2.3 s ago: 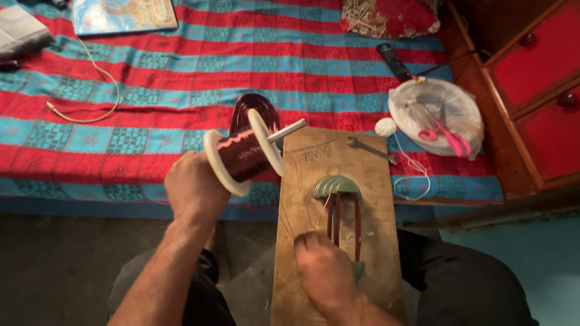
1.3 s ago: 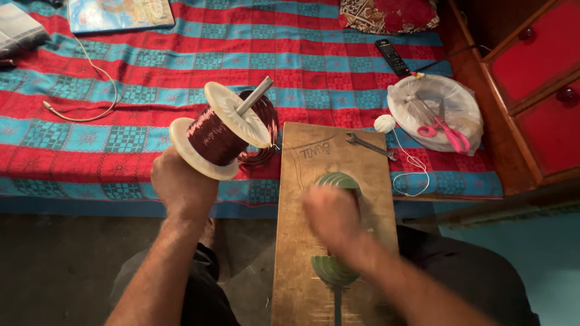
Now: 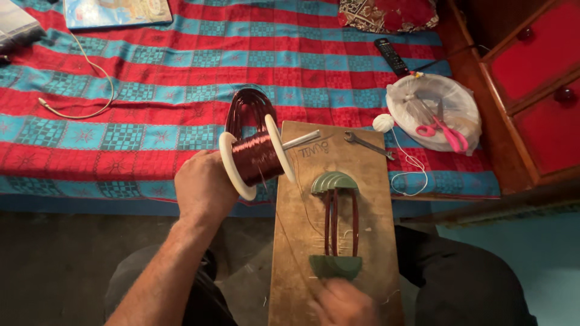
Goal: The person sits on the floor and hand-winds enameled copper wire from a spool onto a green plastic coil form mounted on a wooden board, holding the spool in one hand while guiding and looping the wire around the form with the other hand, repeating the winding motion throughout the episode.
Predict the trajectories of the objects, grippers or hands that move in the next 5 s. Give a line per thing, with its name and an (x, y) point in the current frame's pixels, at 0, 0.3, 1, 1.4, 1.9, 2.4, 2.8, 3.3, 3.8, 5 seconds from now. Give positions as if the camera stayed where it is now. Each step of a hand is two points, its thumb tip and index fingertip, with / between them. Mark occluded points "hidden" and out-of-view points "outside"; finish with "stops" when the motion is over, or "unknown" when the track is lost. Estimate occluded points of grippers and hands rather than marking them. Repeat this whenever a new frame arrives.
white spool of copper wire on a metal rod: (256, 158) (241, 144) (260, 161) (247, 147) (256, 156) (253, 147) (242, 141) (231, 136) (188, 130) (210, 132)
thin copper wire strand: (290, 245) (342, 177) (290, 256) (328, 174) (286, 235) (331, 175) (308, 161) (335, 164) (278, 264) (317, 219)
left hand: (243, 176)/(235, 158) (241, 169)/(222, 157) (247, 177)/(238, 165) (244, 169)/(228, 156) (244, 174)/(231, 164) (245, 171)/(230, 161) (243, 163)/(223, 151) (236, 153)/(216, 144) (197, 144)/(175, 148) (214, 149)/(194, 152)
right hand: (317, 306)/(318, 291) (376, 215)/(381, 223) (314, 304)/(317, 297) (367, 189)/(371, 196) (311, 276)/(308, 268) (365, 193)/(372, 198) (324, 171)/(332, 170) (360, 183)/(370, 191) (300, 322)/(300, 307) (378, 242)/(377, 253)

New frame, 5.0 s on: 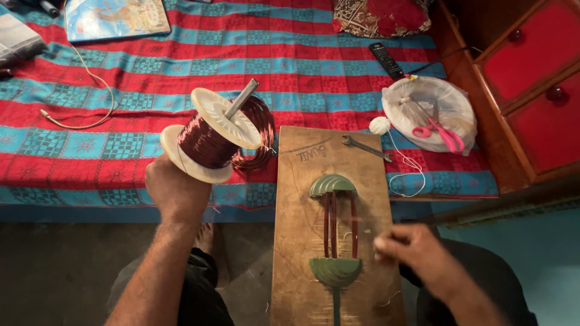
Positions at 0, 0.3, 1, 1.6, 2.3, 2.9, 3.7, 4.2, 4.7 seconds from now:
white spool of copper wire on a metal rod: (209, 139) (207, 137) (205, 136) (188, 134) (189, 135) (187, 136) (192, 135) (194, 136) (221, 144)
thin copper wire strand: (317, 222) (288, 228) (280, 201) (297, 177) (286, 246) (329, 180) (323, 210) (296, 195) (304, 220)
left hand: (214, 155)/(193, 158) (207, 155)/(191, 161) (210, 153)/(192, 156) (198, 144)/(178, 137) (198, 149)/(170, 131) (200, 148)/(178, 141) (203, 145)/(179, 139) (209, 146)/(181, 133) (222, 159)/(206, 151)
right hand: (378, 244)/(377, 255) (338, 297)/(325, 274) (316, 192)/(312, 189) (321, 168)/(322, 165) (316, 307)/(314, 298) (364, 190)/(368, 197) (351, 174)/(354, 179) (302, 224)/(304, 223) (366, 287)/(369, 290)

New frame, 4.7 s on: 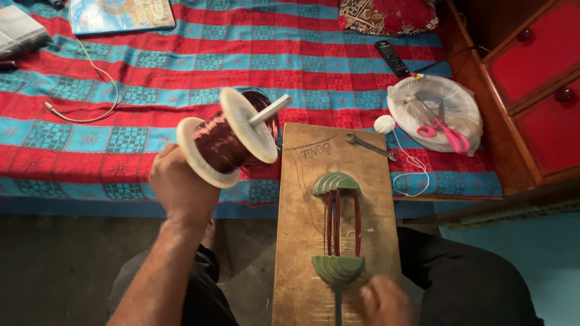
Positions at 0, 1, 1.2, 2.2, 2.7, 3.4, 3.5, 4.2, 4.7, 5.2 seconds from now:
white spool of copper wire on a metal rod: (226, 140) (250, 156) (254, 155) (260, 160) (246, 143) (259, 153) (259, 152) (261, 163) (253, 146) (268, 167)
thin copper wire strand: (306, 217) (287, 223) (293, 251) (293, 247) (315, 166) (312, 186) (323, 184) (291, 255) (316, 166) (293, 251)
left hand: (226, 155)/(210, 147) (241, 176)/(228, 167) (246, 178)/(234, 168) (248, 179)/(237, 167) (248, 164)/(230, 151) (249, 175)/(236, 166) (249, 174)/(239, 164) (250, 185)/(240, 167) (250, 166)/(238, 157) (253, 186)/(246, 170)
right hand: (367, 286)/(369, 288) (313, 255)/(307, 245) (330, 304)/(328, 297) (320, 301)/(320, 293) (340, 171)/(348, 166) (379, 256)/(386, 261) (380, 210)/(384, 209) (323, 300)/(321, 290) (332, 169)/(342, 163) (317, 303)/(321, 294)

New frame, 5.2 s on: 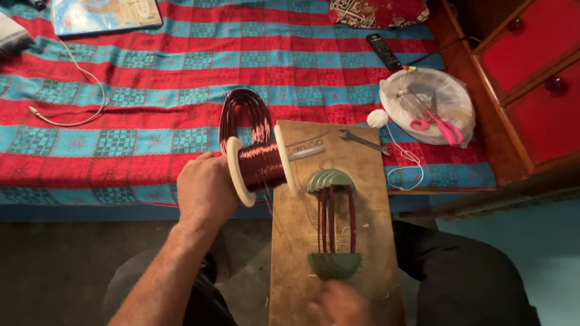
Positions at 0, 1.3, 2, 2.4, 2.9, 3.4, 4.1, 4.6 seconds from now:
white spool of copper wire on a metal rod: (261, 166) (249, 153) (254, 159) (252, 151) (247, 154) (246, 147) (256, 156) (247, 145)
thin copper wire strand: (290, 249) (309, 188) (282, 245) (321, 172) (284, 225) (321, 171) (288, 257) (313, 163)
left hand: (246, 186)/(238, 170) (241, 173)/(229, 164) (243, 176)/(234, 163) (243, 172)/(230, 162) (238, 176)/(223, 166) (239, 171)/(223, 161) (246, 177)/(235, 165) (243, 165)/(229, 157)
right hand: (315, 299)/(319, 290) (377, 223)/(378, 220) (313, 297)/(313, 291) (366, 187)/(369, 191) (312, 275)/(307, 269) (368, 194)/(374, 198) (314, 307)/(320, 294) (337, 166)/(346, 161)

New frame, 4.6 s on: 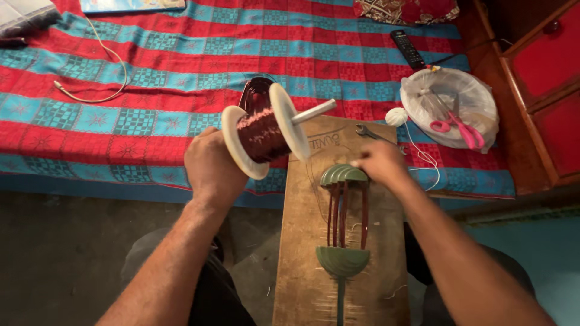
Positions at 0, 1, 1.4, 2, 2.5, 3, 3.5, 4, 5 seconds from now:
white spool of copper wire on a metal rod: (264, 134) (271, 140) (262, 136) (269, 140) (256, 137) (267, 142) (257, 134) (258, 136) (264, 147)
thin copper wire strand: (326, 158) (334, 167) (307, 188) (333, 169) (298, 209) (321, 185) (305, 168) (309, 214) (292, 234)
left hand: (258, 154)/(245, 144) (258, 161)/(249, 148) (254, 158)/(241, 145) (257, 158)/(245, 150) (248, 158)/(236, 149) (255, 163)/(244, 154) (251, 154)/(238, 147) (251, 163)/(236, 152) (249, 165)/(241, 153)
right hand: (350, 163)/(360, 158) (371, 177)/(377, 188) (317, 232)/(313, 227) (380, 195)/(384, 190) (313, 249)/(308, 243) (385, 227)/(391, 227) (316, 185)/(317, 183) (345, 286)/(352, 279) (315, 281)/(313, 277)

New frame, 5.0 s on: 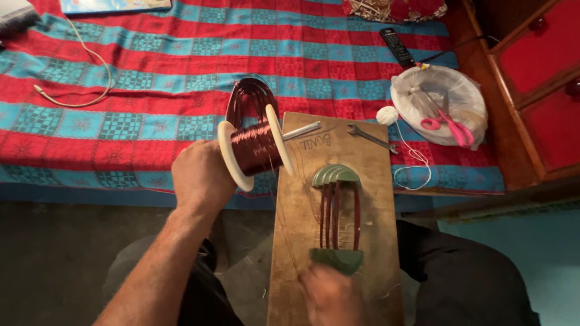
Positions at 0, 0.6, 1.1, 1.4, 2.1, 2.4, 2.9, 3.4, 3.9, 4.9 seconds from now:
white spool of copper wire on a metal rod: (255, 149) (246, 132) (259, 149) (253, 141) (261, 147) (257, 143) (239, 130) (254, 144) (249, 135) (257, 141)
thin copper wire strand: (285, 235) (316, 155) (290, 243) (307, 167) (307, 199) (304, 200) (307, 153) (292, 243) (318, 155) (319, 161)
left hand: (240, 167)/(231, 155) (244, 157)/(223, 146) (245, 167)/(235, 156) (246, 165)/(233, 152) (246, 168)/(236, 157) (245, 166)/(234, 155) (240, 153)/(220, 140) (240, 165)/(230, 155) (243, 159)/(227, 150) (249, 163)/(236, 156)
right hand: (309, 282)/(308, 278) (341, 162)/(349, 162) (309, 294)/(311, 285) (377, 246)/(380, 249) (307, 245)/(300, 239) (352, 274)/(350, 271) (327, 160)/(332, 155) (325, 289)/(329, 287) (338, 160)/(347, 159) (350, 166)/(358, 170)

